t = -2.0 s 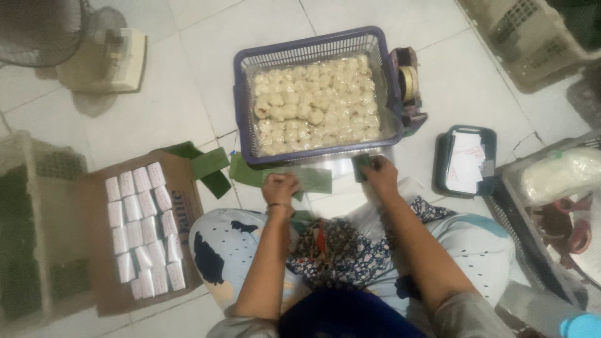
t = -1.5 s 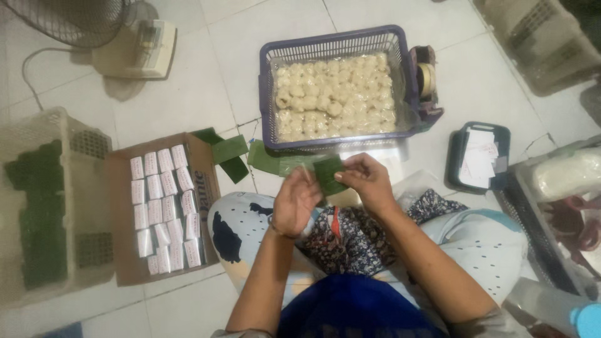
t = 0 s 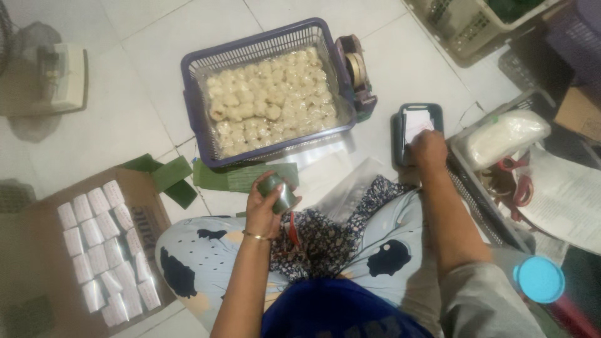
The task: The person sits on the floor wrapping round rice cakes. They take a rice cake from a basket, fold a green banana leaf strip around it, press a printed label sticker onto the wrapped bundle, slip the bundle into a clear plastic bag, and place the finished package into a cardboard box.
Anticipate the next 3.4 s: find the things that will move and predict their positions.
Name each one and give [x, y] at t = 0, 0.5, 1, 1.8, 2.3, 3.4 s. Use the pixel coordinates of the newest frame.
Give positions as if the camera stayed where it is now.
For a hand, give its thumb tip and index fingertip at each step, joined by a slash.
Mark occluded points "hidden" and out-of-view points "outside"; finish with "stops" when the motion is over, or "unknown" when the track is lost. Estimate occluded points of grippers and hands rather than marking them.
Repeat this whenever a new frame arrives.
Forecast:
green banana leaf bundle: [278, 192] [273, 196] [262, 204] [251, 208] [252, 203] [291, 188]
white label with red print: hidden [422, 137] [287, 234] [256, 207] [254, 196] hidden
left hand: [281, 188]/[271, 172] [279, 192]/[269, 176] [266, 198]/[257, 181] [260, 201]/[246, 184] [251, 204]/[241, 181] [276, 179]/[277, 179]
right hand: [411, 140]/[418, 139] [419, 130]/[423, 131] [293, 216]/[287, 215] [265, 205]/[259, 193] [258, 221]/[251, 185] [369, 97]/[368, 98]

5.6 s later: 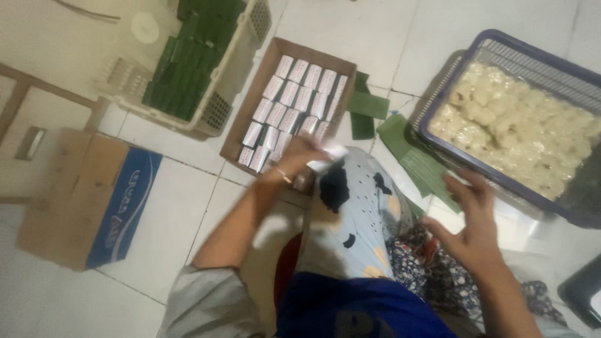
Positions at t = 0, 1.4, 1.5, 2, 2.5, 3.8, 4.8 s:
left hand: [330, 160]/[319, 152] [251, 144]/[252, 141] [250, 145]/[251, 143] [250, 149]/[254, 145] [286, 142]/[289, 142] [307, 128]/[304, 124] [312, 140]/[302, 142]
right hand: [421, 223]/[445, 178] [413, 221]/[421, 196] [415, 222]/[423, 198] [414, 226]/[422, 203] [408, 222]/[416, 200] [416, 149]/[416, 140] [327, 108]/[323, 102]

